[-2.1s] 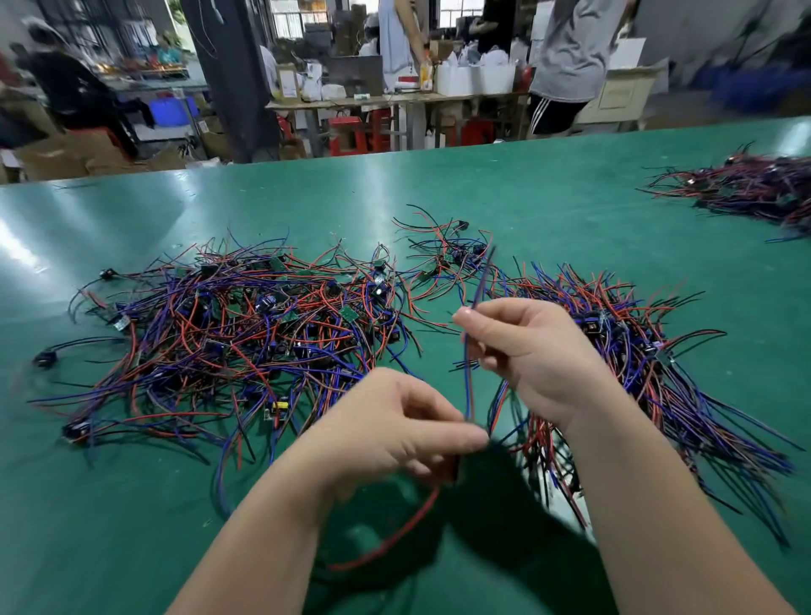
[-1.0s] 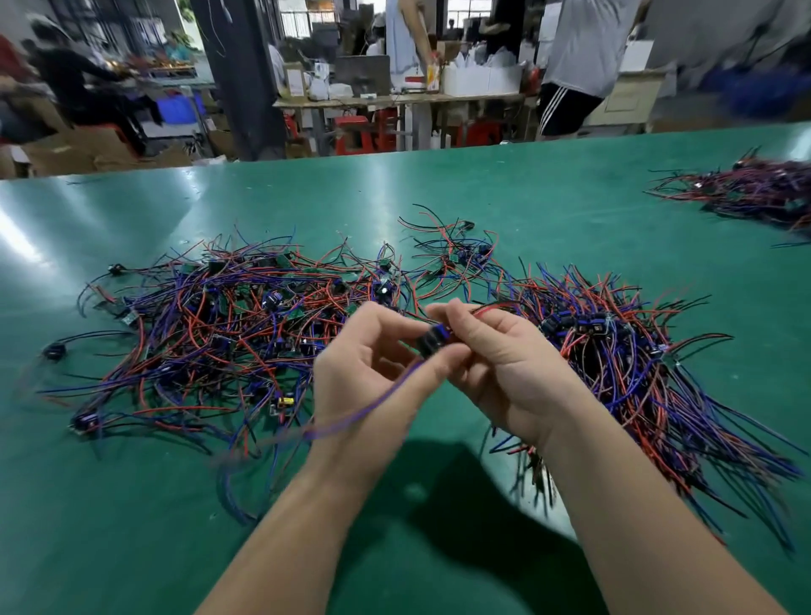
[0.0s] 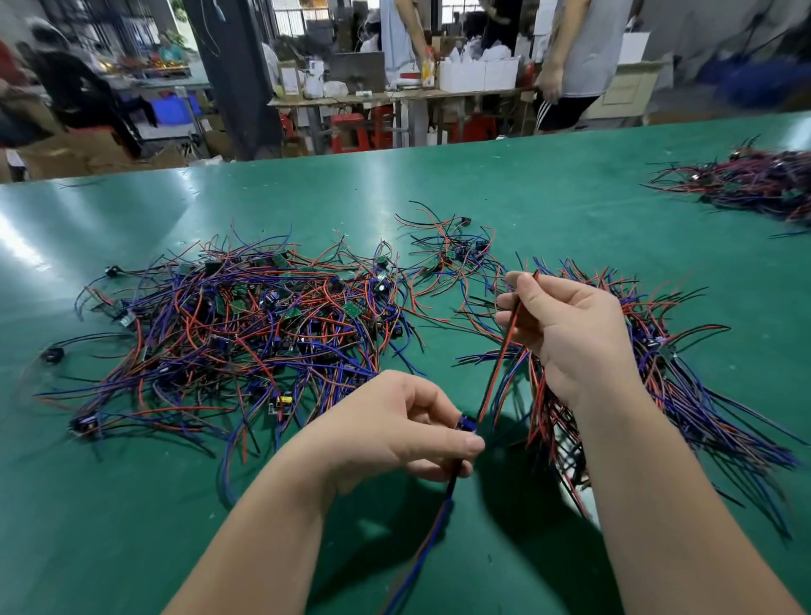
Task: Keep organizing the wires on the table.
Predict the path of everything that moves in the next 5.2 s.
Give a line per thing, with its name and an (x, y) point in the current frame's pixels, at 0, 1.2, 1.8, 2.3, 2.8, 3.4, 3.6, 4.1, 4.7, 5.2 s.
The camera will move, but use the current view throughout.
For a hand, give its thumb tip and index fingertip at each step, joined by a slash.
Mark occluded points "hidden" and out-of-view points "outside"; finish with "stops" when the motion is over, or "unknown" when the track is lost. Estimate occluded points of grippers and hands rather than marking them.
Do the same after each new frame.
small circuit module with red, blue and black wires: (466, 426) (466, 306) hidden hidden hidden hidden hidden hidden hidden hidden
small circuit module with red, blue and black wires: hidden hidden hidden (355, 322) (469, 301) (453, 304) (437, 317) (345, 285) (434, 358) (462, 398)
left hand: (481, 451)/(458, 429) (426, 313)/(456, 338) (351, 367)/(329, 327) (342, 324)/(352, 316) (351, 364)/(392, 336) (342, 274)/(378, 288) (408, 321)/(422, 311) (336, 277)/(371, 280) (449, 368)/(452, 376) (473, 417)/(466, 424)
right hand: (516, 273)/(507, 278) (453, 315)/(444, 279) (592, 298)/(604, 264) (477, 309)/(460, 298) (462, 299)/(471, 273) (458, 297)/(445, 255) (448, 304)/(456, 282) (414, 334)/(414, 342) (428, 342)/(425, 377) (487, 289)/(491, 299)

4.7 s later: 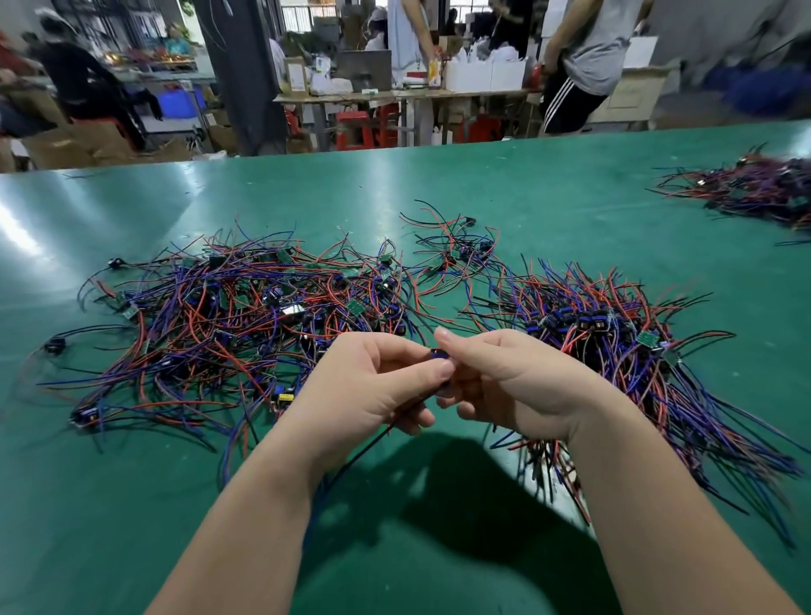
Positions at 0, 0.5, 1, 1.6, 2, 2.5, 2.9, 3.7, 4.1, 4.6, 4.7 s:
small circuit module with red, blue and black wires: (438, 358) (465, 398) (482, 439) (429, 320) (459, 298) (529, 369) (464, 348) (427, 358) (444, 352) (622, 252) (607, 307)
left hand: (454, 368)/(455, 377) (476, 418)/(469, 425) (489, 459)/(480, 462) (443, 316)/(431, 323) (478, 379)/(488, 345) (396, 320)/(419, 321) (469, 353)/(478, 368) (437, 363)/(438, 371) (454, 384)/(464, 355) (486, 401)/(528, 367) (490, 421)/(541, 394)
right hand: (433, 342)/(429, 377) (492, 290)/(496, 300) (576, 254)/(578, 289) (425, 356)/(425, 302) (477, 288)/(463, 289) (504, 301)/(489, 324) (452, 318)/(471, 344) (561, 266)/(593, 245) (422, 355)/(432, 345) (617, 255)/(617, 231) (608, 309)/(595, 289)

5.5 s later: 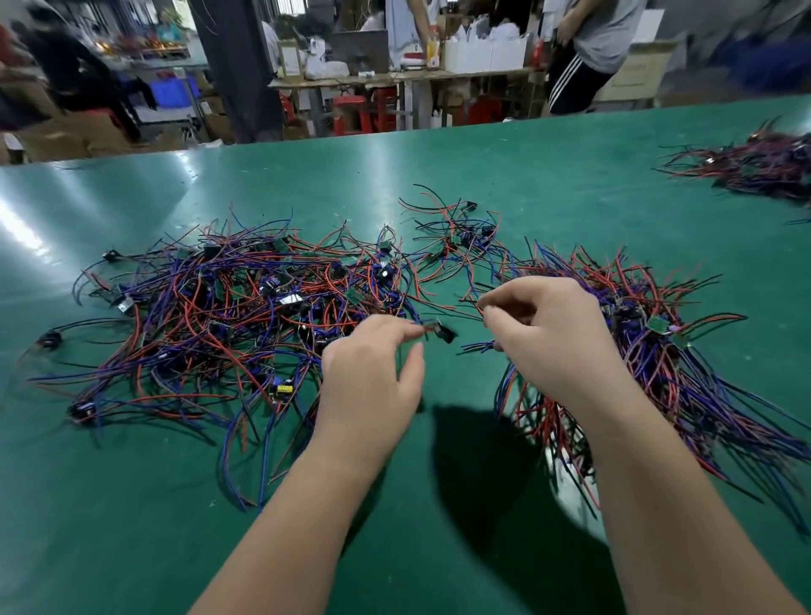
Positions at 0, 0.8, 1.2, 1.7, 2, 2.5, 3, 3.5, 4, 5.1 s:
small circuit module with red, blue and black wires: (444, 332) (477, 259) (499, 241) (422, 304) (426, 301) (433, 321) (474, 365) (470, 417) (462, 392) (479, 354)
left hand: (415, 340)/(424, 325) (422, 316)/(400, 297) (353, 284)/(344, 268) (421, 303)/(438, 328) (423, 306)/(439, 315) (429, 307)/(447, 328) (485, 372)/(477, 398) (481, 446)/(457, 444) (477, 426)/(475, 411) (478, 349)/(485, 339)
right hand: (490, 308)/(472, 304) (470, 272)/(464, 272) (501, 261)/(480, 244) (445, 302)/(448, 297) (452, 283)/(474, 304) (437, 300)/(437, 291) (545, 238)/(554, 239) (535, 238)/(548, 268) (573, 234)/(508, 249) (471, 277)/(453, 290)

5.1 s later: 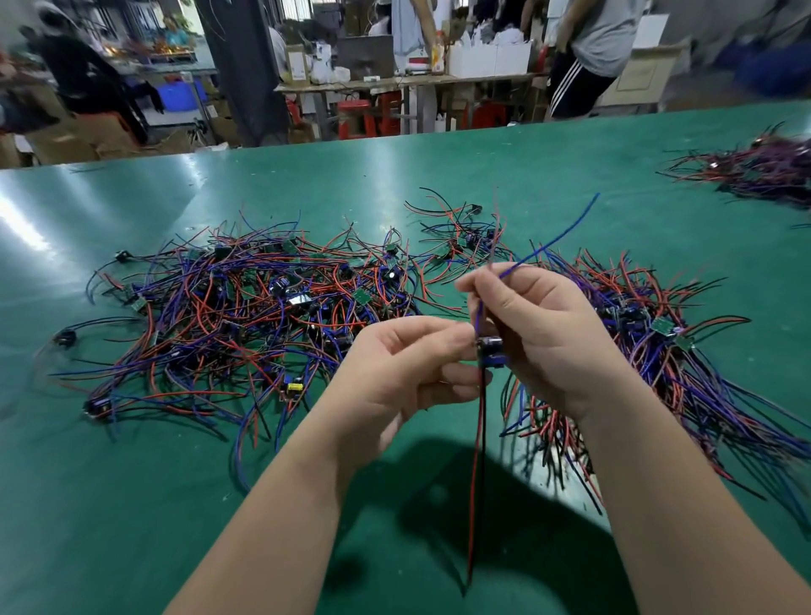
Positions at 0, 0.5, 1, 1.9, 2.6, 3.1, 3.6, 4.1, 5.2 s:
small circuit module with red, blue and black wires: (490, 351) (468, 380) (485, 461) (433, 360) (618, 295) hidden hidden hidden hidden
left hand: (487, 348)/(493, 339) (475, 373)/(473, 374) (498, 462)/(485, 453) (439, 346)/(441, 351) (375, 359)/(345, 341) (354, 344)/(333, 341) (321, 284)/(320, 278) (314, 318)/(324, 298) (352, 333)/(339, 319)
right hand: (480, 278)/(463, 290) (456, 323)/(451, 321) (509, 267)/(507, 280) (430, 350)/(425, 342) (604, 269)/(612, 248) (512, 290)/(506, 271) (473, 307)/(460, 302) (457, 319)/(442, 316) (446, 329)/(431, 328)

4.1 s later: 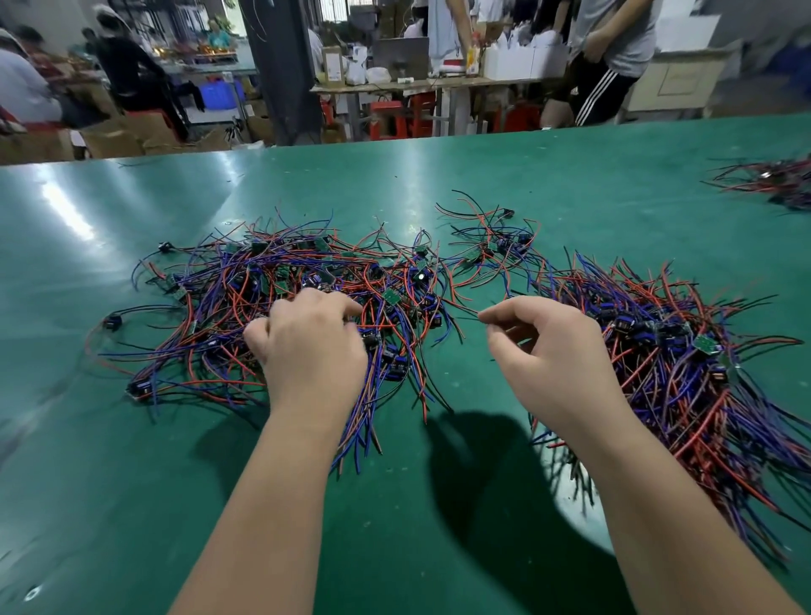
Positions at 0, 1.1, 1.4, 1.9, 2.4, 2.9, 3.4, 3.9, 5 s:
small circuit module with red, blue and black wires: hidden (372, 336) (357, 278) (425, 290) (484, 327) (500, 337) (494, 361) (531, 426) (462, 308)
left hand: (346, 316)/(357, 297) (382, 332)/(369, 318) (361, 284)/(355, 273) (418, 290)/(422, 267) (482, 326)/(466, 301) (487, 319)/(514, 342) (502, 356)/(501, 378) (538, 438)/(527, 435) (484, 323)/(460, 302)
right hand: (489, 324)/(474, 321) (477, 334)/(463, 332) (481, 328)/(465, 326) (457, 309)/(435, 331) (501, 293)/(467, 303) (503, 304)/(484, 311) (497, 312)/(494, 311) (572, 273)/(597, 269) (498, 302)/(477, 301)

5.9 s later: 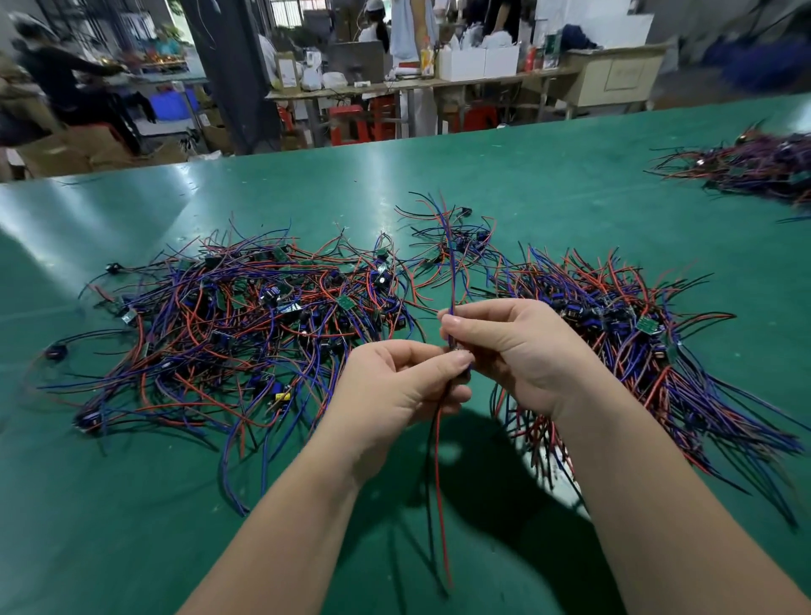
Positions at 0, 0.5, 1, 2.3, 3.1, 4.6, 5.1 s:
small circuit module with red, blue and black wires: (457, 368) (508, 454) (432, 357) (609, 304) hidden hidden hidden
small circuit module with red, blue and black wires: hidden hidden hidden hidden (461, 330) (422, 342) (445, 383)
left hand: (472, 365)/(466, 369) (516, 464)/(497, 449) (431, 351)/(438, 357) (289, 363)/(285, 359) (469, 367)/(483, 335) (422, 314)/(457, 354) (456, 385)/(455, 401)
right hand: (438, 325)/(438, 322) (500, 280)/(504, 284) (438, 316)/(439, 320) (611, 300)/(607, 271) (452, 297)/(430, 302) (436, 322)/(421, 325) (527, 258)/(537, 260)

